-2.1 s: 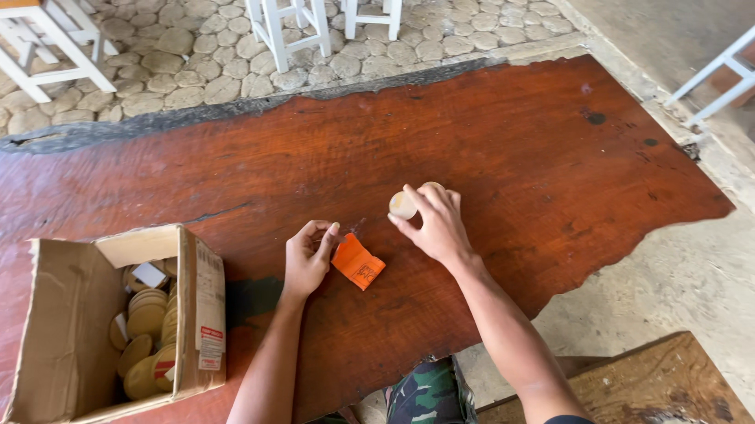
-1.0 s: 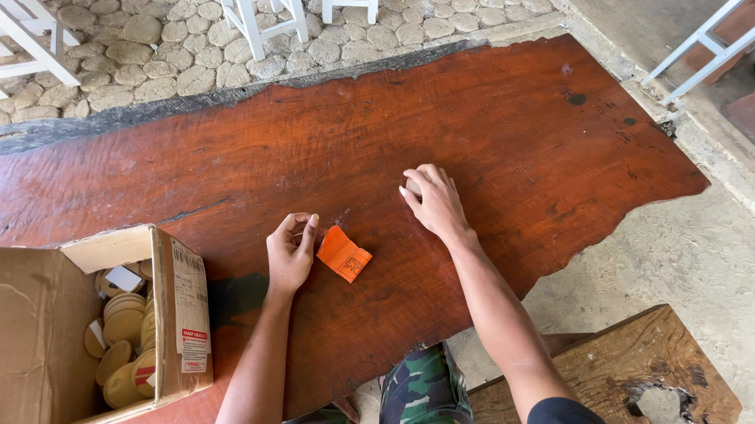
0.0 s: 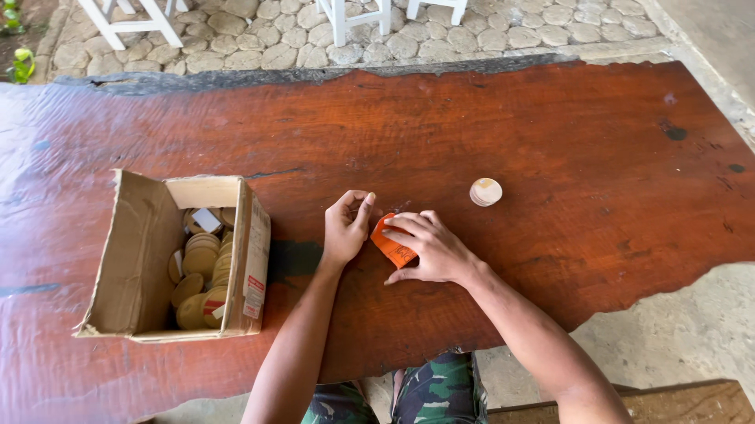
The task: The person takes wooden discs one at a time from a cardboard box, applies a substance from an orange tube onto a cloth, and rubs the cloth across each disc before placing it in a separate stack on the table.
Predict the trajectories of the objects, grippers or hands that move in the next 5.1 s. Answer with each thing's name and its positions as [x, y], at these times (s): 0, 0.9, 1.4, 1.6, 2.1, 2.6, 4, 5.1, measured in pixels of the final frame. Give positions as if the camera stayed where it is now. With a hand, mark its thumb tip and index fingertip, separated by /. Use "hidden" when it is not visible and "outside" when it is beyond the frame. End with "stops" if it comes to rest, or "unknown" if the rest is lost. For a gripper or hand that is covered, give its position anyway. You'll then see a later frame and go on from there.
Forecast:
folded orange sandpaper: [393, 241] [393, 235] [395, 233] [395, 232] [395, 233] [390, 231] [411, 221] [403, 215]
round wooden disc: hidden hidden hidden hidden [184, 290] [314, 283] [389, 216] [386, 202]
left hand: [370, 197]/[376, 200] [249, 273]/[250, 268] [165, 312]/[177, 318] [190, 288]/[199, 301] [157, 279]/[167, 292] [292, 283]/[303, 287] [383, 214]/[384, 213] [383, 206]/[382, 206]
right hand: [391, 294]/[385, 238] [387, 251]/[375, 239] [392, 241]/[378, 236] [389, 240]/[378, 236] [388, 239]/[378, 236] [388, 235]/[384, 230] [408, 225]/[397, 210] [418, 231]/[392, 209]

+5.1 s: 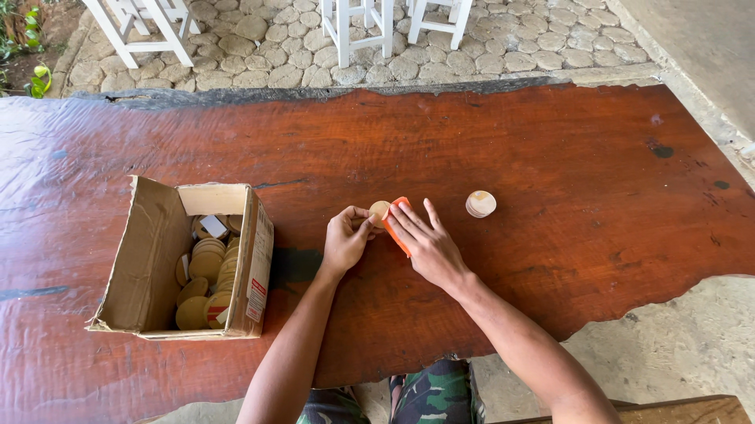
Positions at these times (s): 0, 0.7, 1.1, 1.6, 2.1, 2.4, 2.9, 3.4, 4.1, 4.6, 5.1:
folded orange sandpaper: [398, 226] [390, 241] [389, 240] [392, 231] [397, 228] [398, 226] [395, 230] [388, 244] [389, 243] [390, 239] [398, 227]
right hand: [411, 241]/[386, 219] [403, 248]/[378, 238] [402, 248]/[377, 236] [406, 246]/[382, 233] [412, 242]/[388, 219] [410, 243]/[384, 222] [409, 243]/[386, 220] [403, 250]/[375, 239] [403, 249]/[378, 233] [403, 248]/[378, 236] [411, 242]/[388, 220]

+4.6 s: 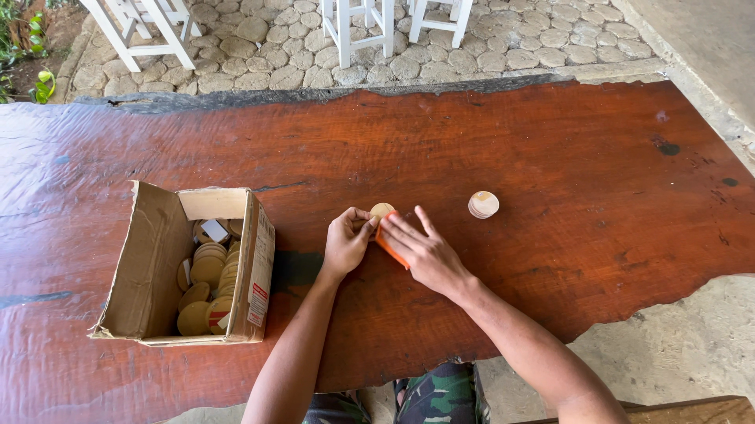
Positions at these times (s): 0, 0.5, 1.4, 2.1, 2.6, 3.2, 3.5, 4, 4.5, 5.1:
right hand: [405, 250]/[380, 238] [414, 244]/[390, 223] [404, 253]/[381, 236] [408, 250]/[384, 227] [405, 257]/[380, 239] [407, 257]/[381, 235] [414, 251]/[388, 222] [406, 261]/[378, 245] [412, 251]/[383, 230] [406, 262]/[382, 246]

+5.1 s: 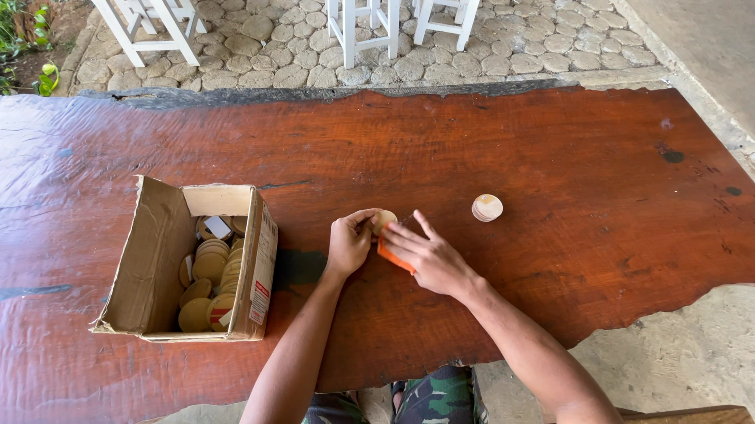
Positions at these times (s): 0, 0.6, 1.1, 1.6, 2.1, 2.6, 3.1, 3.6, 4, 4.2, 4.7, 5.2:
right hand: [409, 264]/[385, 247] [407, 264]/[382, 243] [412, 259]/[385, 234] [409, 259]/[383, 239] [409, 262]/[382, 241] [413, 261]/[386, 231] [406, 262]/[383, 251] [411, 255]/[386, 240] [406, 259]/[387, 248] stops

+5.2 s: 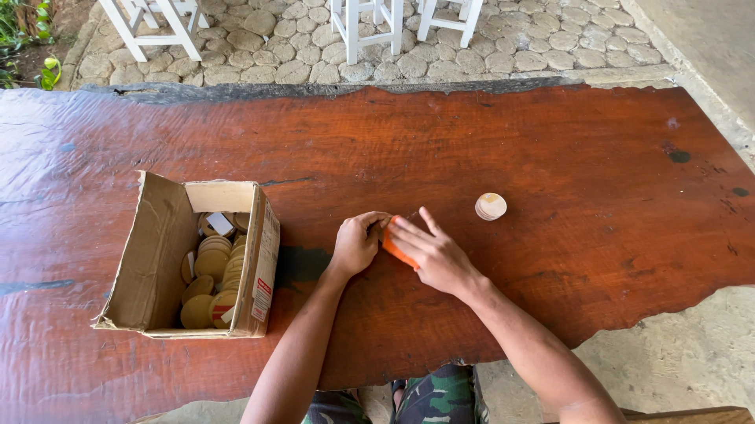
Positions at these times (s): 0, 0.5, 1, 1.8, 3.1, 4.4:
right hand: [412, 257]/[391, 246] [412, 262]/[389, 243] [412, 263]/[388, 245] [417, 259]/[391, 233] stops

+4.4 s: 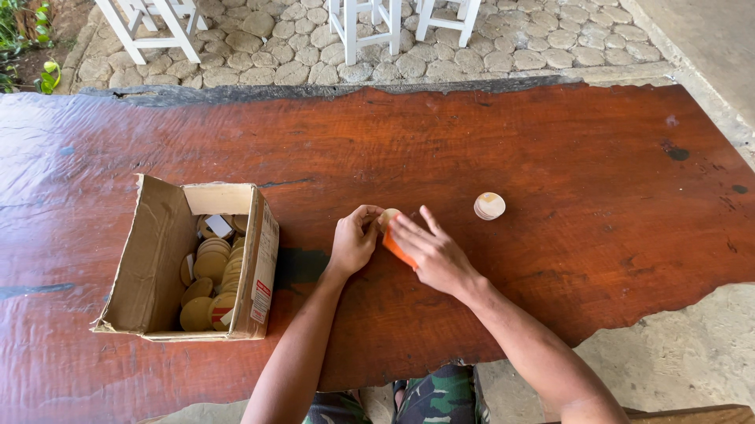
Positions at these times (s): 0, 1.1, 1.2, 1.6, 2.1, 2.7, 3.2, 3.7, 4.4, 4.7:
right hand: [416, 253]/[391, 229] [409, 261]/[387, 243] [408, 258]/[387, 245] [414, 260]/[388, 237] [407, 259]/[385, 249] [414, 259]/[389, 235] [410, 259]/[389, 246] [415, 254]/[391, 231] [414, 255]/[389, 230] [417, 251]/[393, 225]

